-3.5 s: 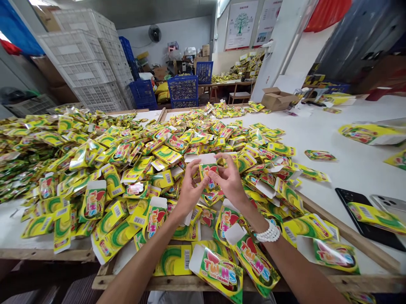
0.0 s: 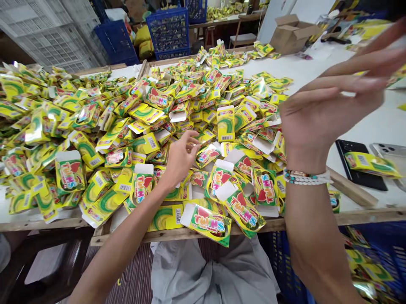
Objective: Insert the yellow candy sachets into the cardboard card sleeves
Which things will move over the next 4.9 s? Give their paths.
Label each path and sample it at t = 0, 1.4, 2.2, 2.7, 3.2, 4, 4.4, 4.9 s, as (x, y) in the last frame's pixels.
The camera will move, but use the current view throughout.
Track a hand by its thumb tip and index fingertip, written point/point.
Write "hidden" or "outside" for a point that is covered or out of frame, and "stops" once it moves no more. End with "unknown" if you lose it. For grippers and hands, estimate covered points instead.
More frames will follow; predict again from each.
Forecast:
yellow-green Twins card sleeve: (207, 155) (203, 136) (204, 145) (200, 144) (199, 150) (202, 150) (198, 149) (198, 144)
left hand: (200, 147)/(200, 138) (203, 135)/(193, 120) (200, 143)/(198, 128) (197, 142)/(191, 130) unknown
right hand: (257, 97)/(254, 87) (200, 124)/(200, 122) (208, 116)/(203, 121) (200, 130)/(197, 126) (198, 135)/(192, 132) (198, 132)/(196, 131) (194, 138)/(189, 131) (196, 131)/(194, 127)

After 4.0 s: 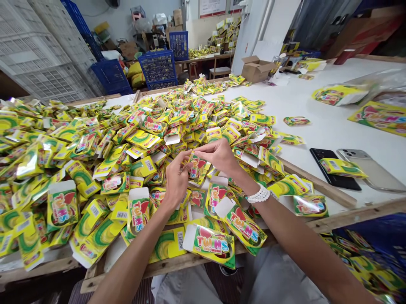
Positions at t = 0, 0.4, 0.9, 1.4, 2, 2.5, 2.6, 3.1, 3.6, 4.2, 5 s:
yellow-green Twins card sleeve: (217, 194) (217, 194) (217, 194) (217, 194) (219, 190) (187, 146) (188, 146) (198, 151) (203, 157) (200, 159) (201, 163)
left hand: (190, 164)/(194, 153) (186, 161)/(188, 153) (186, 155)/(183, 148) (182, 159)/(181, 154) (227, 198)/(222, 177) (185, 138)/(172, 140) (185, 139)/(176, 141) (198, 148)/(193, 144) (202, 155)/(201, 149) (198, 155)/(194, 145) (202, 154)/(203, 149)

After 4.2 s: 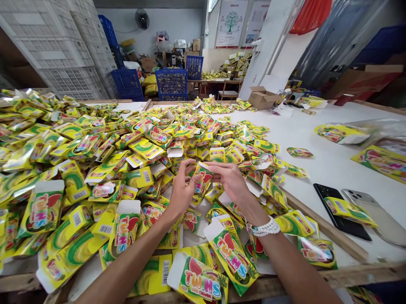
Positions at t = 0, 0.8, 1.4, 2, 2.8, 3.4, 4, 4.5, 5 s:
yellow-green Twins card sleeve: (202, 180) (202, 184) (200, 185) (201, 186) (204, 182) (202, 179) (201, 179) (200, 179) (195, 174)
left hand: (199, 174)/(197, 162) (204, 173)/(205, 168) (199, 172)/(201, 168) (201, 173)/(202, 171) (208, 179)/(205, 170) (201, 188)/(209, 167) (203, 187)/(208, 166) (202, 185)/(205, 164) (195, 181)/(196, 162)
right hand: (206, 167)/(203, 163) (202, 168)/(202, 168) (200, 175)/(197, 167) (201, 172)/(197, 168) (205, 166)/(207, 165) (205, 166)/(207, 164) (207, 164)/(207, 162) (207, 164)/(206, 162) (200, 172)/(194, 159)

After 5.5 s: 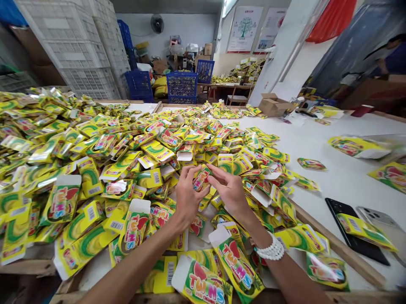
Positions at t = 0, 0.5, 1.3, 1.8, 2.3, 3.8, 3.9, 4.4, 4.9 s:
yellow-green Twins card sleeve: (200, 180) outside hidden hidden hidden hidden hidden hidden hidden
yellow-green Twins card sleeve: hidden (247, 212) (212, 184) (219, 218) (209, 204) (212, 183) (213, 185) (210, 187) (208, 190)
left hand: (207, 183)/(205, 168) (192, 168)/(185, 154) (204, 188)/(218, 186) (225, 196)/(220, 178) (214, 191)/(217, 173) (208, 185)/(212, 176) (205, 187)/(212, 175) (200, 188)/(206, 170) (198, 191)/(203, 170)
right hand: (208, 176)/(205, 164) (327, 155)/(295, 139) (227, 164)/(222, 150) (208, 178)/(206, 177) (212, 174)/(210, 167) (222, 165)/(219, 160) (221, 165)/(219, 172) (215, 176)/(213, 171) (208, 178)/(209, 180)

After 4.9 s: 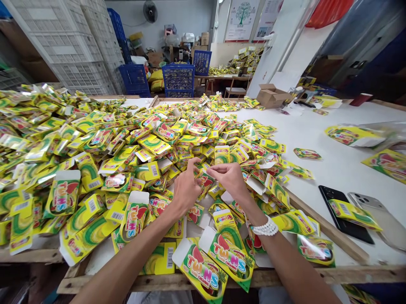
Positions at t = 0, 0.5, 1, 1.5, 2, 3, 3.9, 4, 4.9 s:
left hand: (195, 182)/(199, 162) (193, 181)/(195, 161) (194, 177)/(191, 160) (192, 178)/(190, 159) (193, 177)/(192, 160) (206, 181)/(203, 160) (208, 179)/(209, 167) (209, 179)/(209, 167) (203, 185)/(206, 167)
right hand: (204, 169)/(205, 171) (203, 175)/(199, 173) (201, 174)/(199, 166) (201, 172)/(204, 167) (204, 168)/(208, 167) (208, 165)/(207, 162) (212, 161)/(212, 161) (212, 161)/(212, 160) (205, 173)/(203, 167)

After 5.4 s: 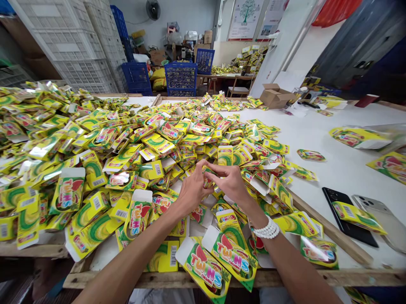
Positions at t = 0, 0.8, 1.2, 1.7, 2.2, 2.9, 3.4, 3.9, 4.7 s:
yellow-green Twins card sleeve: hidden (225, 181) (226, 182) (218, 166) (211, 169) (209, 171) (212, 172) (214, 180) (212, 184)
left hand: (208, 187)/(208, 165) (194, 167)/(194, 164) (196, 174)/(197, 168) (218, 173)/(212, 161) (216, 170)/(204, 158) (213, 170)/(206, 159) (216, 173)/(207, 166) (216, 179)/(211, 167) (213, 174)/(213, 168)

